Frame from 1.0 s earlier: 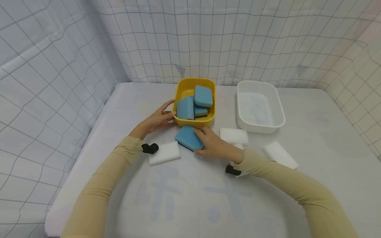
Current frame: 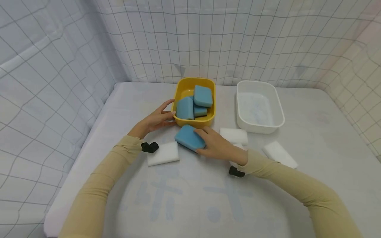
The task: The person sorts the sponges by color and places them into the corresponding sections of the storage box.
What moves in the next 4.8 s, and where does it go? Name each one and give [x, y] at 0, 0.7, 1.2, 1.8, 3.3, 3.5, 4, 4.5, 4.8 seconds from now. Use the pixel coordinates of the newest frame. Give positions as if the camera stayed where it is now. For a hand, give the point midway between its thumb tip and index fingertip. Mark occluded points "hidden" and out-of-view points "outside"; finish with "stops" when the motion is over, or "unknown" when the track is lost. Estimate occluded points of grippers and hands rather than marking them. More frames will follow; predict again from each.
blue sponge: [190, 138] [194, 126] [199, 106] [197, 104] [198, 107] stops
left hand: [169, 107] [169, 107] [169, 108] [169, 108] [168, 107] [168, 108] [167, 109] [167, 110] [158, 118]
right hand: [189, 140] [193, 129] [197, 109] [196, 112] [266, 104] [276, 107] [275, 116] [272, 118] [271, 118]

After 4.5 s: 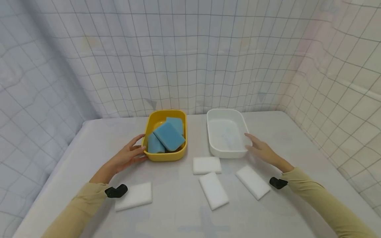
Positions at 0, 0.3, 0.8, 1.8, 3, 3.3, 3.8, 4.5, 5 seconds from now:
white sponge: [133, 196] [133, 196] [133, 196] [134, 195] [145, 188] [153, 184] [165, 177] [187, 162] [199, 148]
left hand: [138, 141] [129, 150] [121, 182] [121, 197] [132, 189] [139, 184] [152, 177] [172, 162] [184, 150]

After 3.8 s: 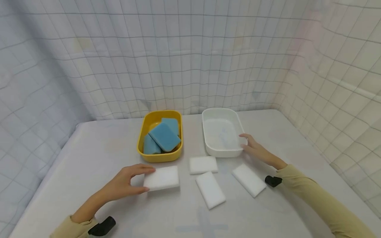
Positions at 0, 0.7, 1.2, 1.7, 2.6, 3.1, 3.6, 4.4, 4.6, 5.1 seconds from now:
white sponge: [161, 178] [183, 162] [195, 148] [207, 143] [216, 138] [221, 137] [223, 138] [221, 144] stops
left hand: [148, 179] [168, 163] [179, 150] [193, 144] [204, 139] [209, 138] [211, 139] [213, 139] [211, 137] [198, 137]

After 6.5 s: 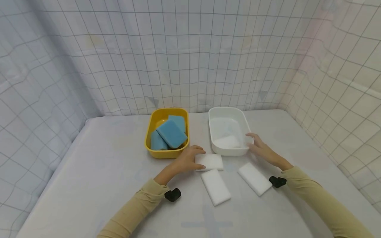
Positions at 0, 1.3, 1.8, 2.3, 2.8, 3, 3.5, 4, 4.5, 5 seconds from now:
white sponge: [209, 162] [209, 162] [209, 161] [209, 159] [210, 158] [210, 158] [211, 150] [220, 136] [222, 131] [226, 129]

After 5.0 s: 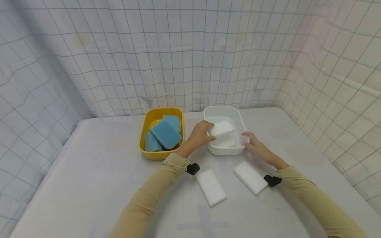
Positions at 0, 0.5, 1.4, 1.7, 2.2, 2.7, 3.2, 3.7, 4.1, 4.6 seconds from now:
left hand: [209, 131] [210, 131] [209, 129] [209, 130] [209, 132] [212, 131] [210, 131] [212, 143] [211, 158] [206, 173]

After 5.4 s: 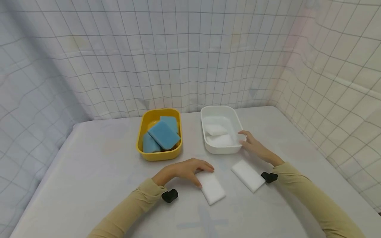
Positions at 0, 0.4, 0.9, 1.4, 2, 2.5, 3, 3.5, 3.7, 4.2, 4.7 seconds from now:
white sponge: [210, 186] [210, 186] [211, 187] [210, 184] [211, 172] [213, 158] [213, 149] [215, 143] [215, 140] [217, 137] [220, 136]
left hand: [202, 179] [201, 179] [201, 179] [199, 177] [199, 166] [201, 155] [201, 147] [203, 142] [204, 140] [206, 137] [208, 135]

